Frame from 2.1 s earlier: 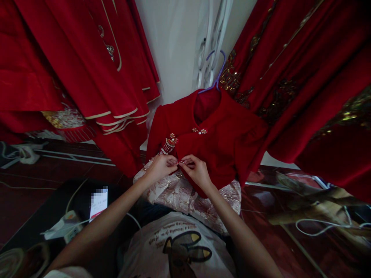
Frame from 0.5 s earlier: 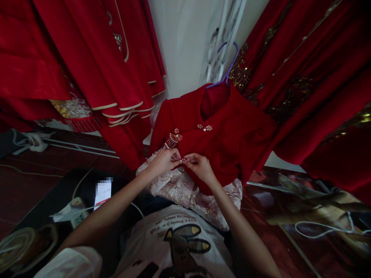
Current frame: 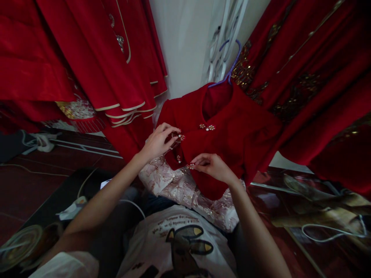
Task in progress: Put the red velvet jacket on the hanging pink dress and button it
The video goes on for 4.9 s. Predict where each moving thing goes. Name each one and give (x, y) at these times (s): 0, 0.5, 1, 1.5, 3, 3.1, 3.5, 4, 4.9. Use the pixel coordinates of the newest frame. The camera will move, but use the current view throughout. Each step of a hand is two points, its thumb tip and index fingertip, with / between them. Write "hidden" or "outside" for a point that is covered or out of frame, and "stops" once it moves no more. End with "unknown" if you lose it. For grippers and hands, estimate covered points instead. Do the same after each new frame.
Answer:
red velvet jacket: (212, 137) (213, 137) (213, 138) (217, 137) (223, 105) (224, 105) (256, 189) stops
pink brocade dress: (187, 192) (187, 192) (187, 192) (187, 192) (203, 172) (205, 172) (203, 175) (202, 172) (201, 178)
left hand: (178, 138)/(180, 132) (184, 136)/(185, 135) (195, 132)/(198, 128) (209, 129)/(210, 128) unknown
right hand: (193, 166)/(191, 164) (195, 167)/(193, 165) (197, 172)/(196, 170) (214, 171)/(208, 166) (267, 109)/(273, 115) (266, 112)/(270, 118) (274, 120)/(267, 121) (288, 119)/(289, 118) (283, 144)/(281, 145)

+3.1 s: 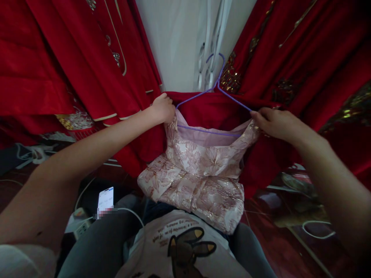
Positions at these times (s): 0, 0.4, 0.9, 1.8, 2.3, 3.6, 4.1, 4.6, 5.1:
red velvet jacket: (214, 110) (249, 187) stops
pink brocade dress: (198, 173) (197, 175) (196, 173) (196, 180) (197, 180) (197, 173) stops
left hand: (175, 113)/(175, 110) (174, 113)/(170, 113) (164, 111)/(161, 112) (196, 144)/(193, 142) (191, 143)/(185, 144) (153, 120)/(153, 124) (156, 108)/(158, 113) (155, 111)/(161, 113) (158, 125)/(156, 130)
right hand: (252, 115)/(257, 120) (259, 122)/(254, 123) (272, 121)/(273, 119) (267, 143)/(266, 144) (274, 150)/(274, 148) (254, 113)/(258, 110) (255, 113)/(259, 110) (250, 114)/(252, 118) (249, 114)/(251, 118)

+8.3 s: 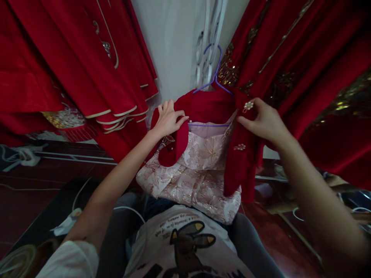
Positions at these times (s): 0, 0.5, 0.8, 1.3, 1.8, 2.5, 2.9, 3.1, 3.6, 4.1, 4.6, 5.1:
red velvet jacket: (209, 112) (210, 120) (209, 121) (207, 126) (207, 127) (207, 125) (207, 125) (207, 125) (207, 126) (206, 129) (207, 132) (204, 134)
left hand: (189, 117)/(183, 118) (188, 129)/(190, 133) (200, 137)/(200, 143) (199, 134)/(191, 132) (202, 136)/(202, 129) (202, 133)/(203, 128) (203, 133)/(204, 128) (203, 132)/(205, 128) (205, 130)/(203, 127) (199, 144)/(198, 140) (199, 153)/(200, 154) (191, 152)/(190, 150)
right hand: (235, 114)/(244, 112) (207, 133)/(210, 133) (204, 133)/(210, 129) (206, 135)/(205, 126) (207, 133)/(204, 126) (207, 131)/(206, 122) (205, 131)/(206, 121) (206, 130)/(206, 121) (206, 128)/(207, 125) (213, 148)/(218, 133) (217, 152)/(215, 143) (193, 153)/(200, 148)

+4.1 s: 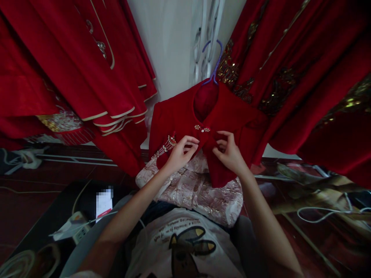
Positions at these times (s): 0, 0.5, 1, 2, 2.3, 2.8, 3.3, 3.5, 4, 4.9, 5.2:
left hand: (198, 146)/(198, 142) (198, 156)/(199, 156) (190, 154)/(189, 152) (178, 138)/(178, 133) (176, 142)/(173, 136) (180, 141)/(178, 134) (179, 138)/(178, 135) (177, 145)/(175, 136) (177, 167)/(176, 163) (181, 165)/(181, 162) (181, 165)/(181, 163)
right hand: (214, 150)/(218, 134) (217, 154)/(215, 145) (192, 156)/(200, 151) (182, 136)/(178, 132) (185, 136)/(182, 132) (183, 137)/(179, 133) (182, 134)/(178, 132) (187, 140)/(183, 136) (186, 165)/(188, 163) (184, 161)/(187, 161) (183, 161)/(186, 161)

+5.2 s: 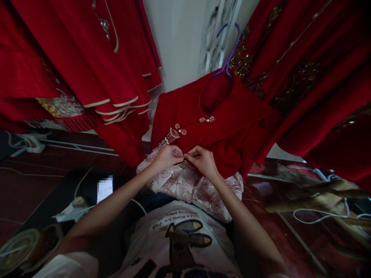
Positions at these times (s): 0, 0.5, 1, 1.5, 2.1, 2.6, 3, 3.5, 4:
left hand: (183, 159)/(183, 157) (183, 158)/(184, 157) (178, 147)/(178, 147) (184, 160)/(182, 154) (184, 160)/(182, 157) (189, 160)/(181, 158) (181, 136)/(177, 133) (183, 131)/(185, 130) (204, 124)/(205, 121)
right hand: (186, 155)/(188, 155) (187, 154)/(187, 154) (201, 148)/(201, 148) (193, 155)/(192, 153) (190, 158)/(189, 156) (188, 158)/(187, 156) (191, 161)/(192, 159) (193, 164)/(192, 161) (205, 179)/(201, 176)

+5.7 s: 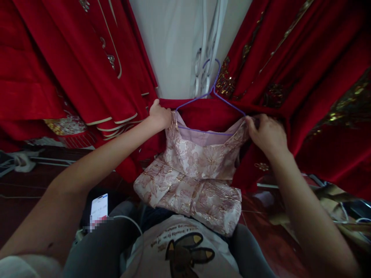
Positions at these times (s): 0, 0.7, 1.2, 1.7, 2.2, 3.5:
red velvet jacket: (212, 116) (241, 185) stops
pink brocade dress: (196, 175) (197, 176) (193, 181) (192, 182) (195, 181) (193, 174)

